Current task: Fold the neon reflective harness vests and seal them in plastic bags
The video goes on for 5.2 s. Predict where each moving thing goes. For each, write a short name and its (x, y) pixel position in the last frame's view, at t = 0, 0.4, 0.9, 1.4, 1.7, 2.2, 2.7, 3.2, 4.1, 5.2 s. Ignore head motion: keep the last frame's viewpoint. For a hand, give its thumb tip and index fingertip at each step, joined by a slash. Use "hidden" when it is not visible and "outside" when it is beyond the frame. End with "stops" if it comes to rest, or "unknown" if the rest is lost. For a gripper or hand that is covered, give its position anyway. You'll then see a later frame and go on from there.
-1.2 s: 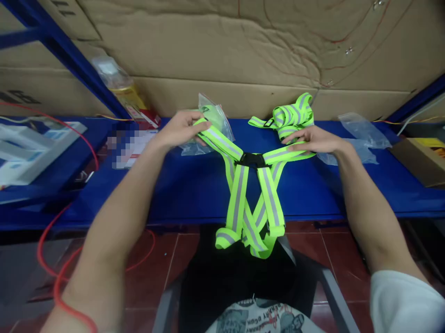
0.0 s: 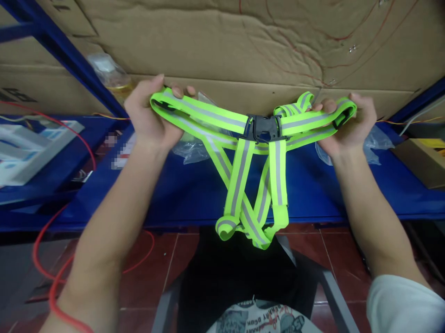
neon reflective harness vest: (256, 157) (256, 156) (246, 167) (251, 175) (252, 177) (253, 185) (252, 189) (255, 183) (261, 186) (263, 189)
left hand: (157, 74)/(162, 95) (181, 102)/(190, 81) (218, 115)/(224, 87) (243, 142)/(249, 130) (248, 149)/(247, 138) (249, 179)/(256, 169) (253, 171)/(257, 163) (255, 167)/(249, 149) (241, 152)/(235, 156) (250, 165)/(249, 151)
right hand: (358, 91)/(337, 109) (318, 116)/(309, 100) (302, 108)/(292, 121) (311, 104)/(285, 115) (321, 101)/(283, 122) (262, 152)/(266, 126) (256, 163)/(255, 151) (254, 164)/(254, 152) (261, 166)/(258, 149) unknown

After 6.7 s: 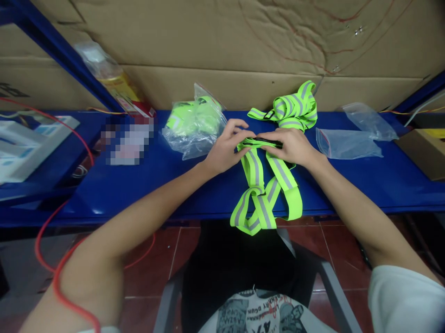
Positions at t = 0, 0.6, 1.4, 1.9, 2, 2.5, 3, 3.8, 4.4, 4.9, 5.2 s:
neon reflective harness vest: (266, 176) (268, 162) (281, 142) (257, 155) (257, 155) (264, 175) (256, 173) (245, 176) (245, 174) (242, 175) (240, 174)
left hand: (255, 148)/(255, 137) (259, 169)/(244, 161) (245, 155)/(249, 155) (253, 144)/(242, 114) (254, 153)/(250, 131) (255, 157)/(249, 148) (239, 138)/(238, 137) (235, 146)/(243, 141) (238, 151)/(240, 135) (234, 148)/(234, 141) (233, 148)/(232, 141)
right hand: (263, 147)/(256, 137) (277, 125)/(276, 113) (309, 107)/(310, 92) (274, 131)/(271, 115) (273, 133)/(271, 117) (261, 157)/(253, 147) (264, 146)/(262, 132) (266, 149)/(261, 141) (259, 156)/(261, 145) (263, 152)/(264, 146) (258, 151)/(267, 151)

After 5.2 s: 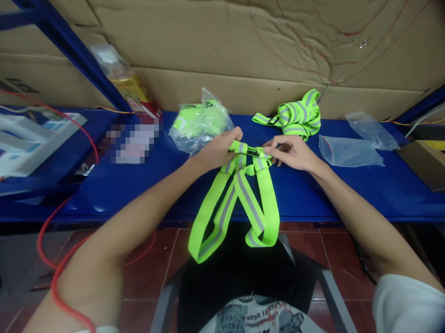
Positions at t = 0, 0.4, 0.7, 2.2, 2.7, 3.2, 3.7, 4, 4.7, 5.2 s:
neon reflective harness vest: (243, 178) (242, 179) (241, 178) (246, 165) (245, 159) (245, 156) (244, 156) (243, 155) (249, 160) (252, 155)
left hand: (237, 152)/(236, 145) (236, 160)/(237, 144) (236, 160)/(241, 145) (229, 162)/(234, 154) (237, 163)/(235, 146) (242, 157)/(240, 137) (244, 157)/(238, 134) (244, 155)/(238, 136) (245, 157)/(242, 146) (242, 159)/(241, 139)
right hand: (262, 155)/(270, 155) (258, 161)/(256, 146) (258, 165)/(257, 153) (256, 167)/(258, 148) (256, 167)/(264, 148) (254, 163)/(264, 145) (254, 158)/(261, 145) (259, 157)/(260, 148) (265, 166)/(252, 153) (260, 161)/(260, 148)

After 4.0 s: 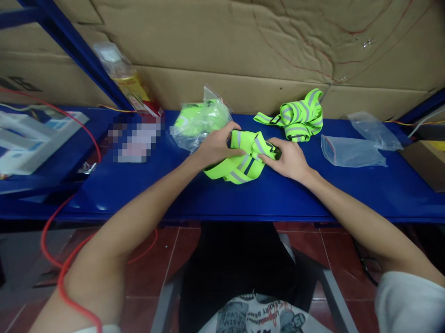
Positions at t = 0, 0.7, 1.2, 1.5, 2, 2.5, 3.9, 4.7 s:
neon reflective harness vest: (246, 154) (251, 160) (255, 154) (255, 150) (259, 153) (258, 158) (261, 155) (279, 130)
clear plastic zip bag: (198, 130) (198, 130) (198, 130) (198, 130) (198, 130) (198, 130) (198, 130) (223, 121)
left hand: (247, 155)/(241, 135) (248, 157)/(245, 145) (245, 159)/(244, 138) (250, 151)/(238, 141) (241, 156)/(236, 155) (247, 161)/(242, 150) (252, 163)/(254, 145) (247, 140)/(241, 138)
right hand: (261, 156)/(263, 148) (268, 166)/(255, 152) (262, 161)/(263, 148) (268, 156)/(267, 144) (267, 158)/(270, 154) (262, 174)/(257, 141) (256, 164)/(260, 147) (277, 136)/(282, 123)

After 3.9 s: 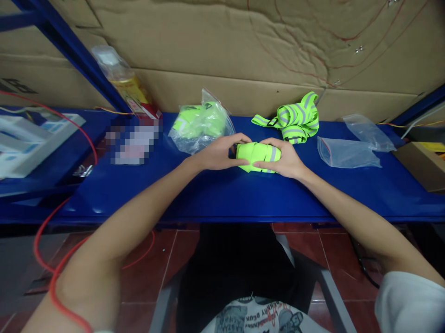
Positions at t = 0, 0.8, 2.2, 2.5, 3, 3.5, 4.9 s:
neon reflective harness vest: (257, 156) (275, 132) (265, 150) (267, 143) (264, 148) (265, 139) (247, 135)
clear plastic zip bag: (200, 132) (219, 124) (245, 122) (244, 119) (237, 110) (247, 119) (250, 138)
left hand: (249, 164)/(250, 147) (244, 142)/(238, 140) (239, 139)/(244, 137) (242, 143)/(250, 133) (253, 152)/(267, 136) (254, 151)/(267, 133) (251, 151)/(261, 148)
right hand: (252, 166)/(257, 149) (273, 138)/(278, 125) (260, 155)/(264, 144) (260, 146)/(269, 137) (254, 152)/(268, 145) (261, 143)/(268, 127) (254, 150)/(264, 140)

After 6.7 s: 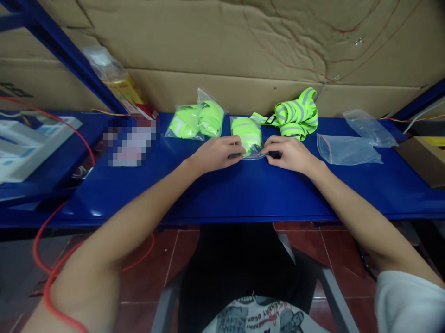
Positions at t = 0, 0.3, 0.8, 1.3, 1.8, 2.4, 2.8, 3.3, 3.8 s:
left hand: (241, 156)/(242, 157) (242, 157)/(242, 158) (242, 150)/(250, 137) (239, 146)/(242, 148) (243, 154)/(249, 154) (247, 157)/(249, 150) (240, 155)/(244, 152) (233, 154)/(242, 151) (233, 147)/(236, 151)
right hand: (268, 158)/(260, 156) (268, 154)/(262, 157) (262, 156)/(262, 161) (260, 157)/(259, 162) (264, 152)/(262, 156) (266, 148)/(264, 151) (261, 148)/(260, 151) (262, 146)/(260, 151) (267, 143)/(264, 147)

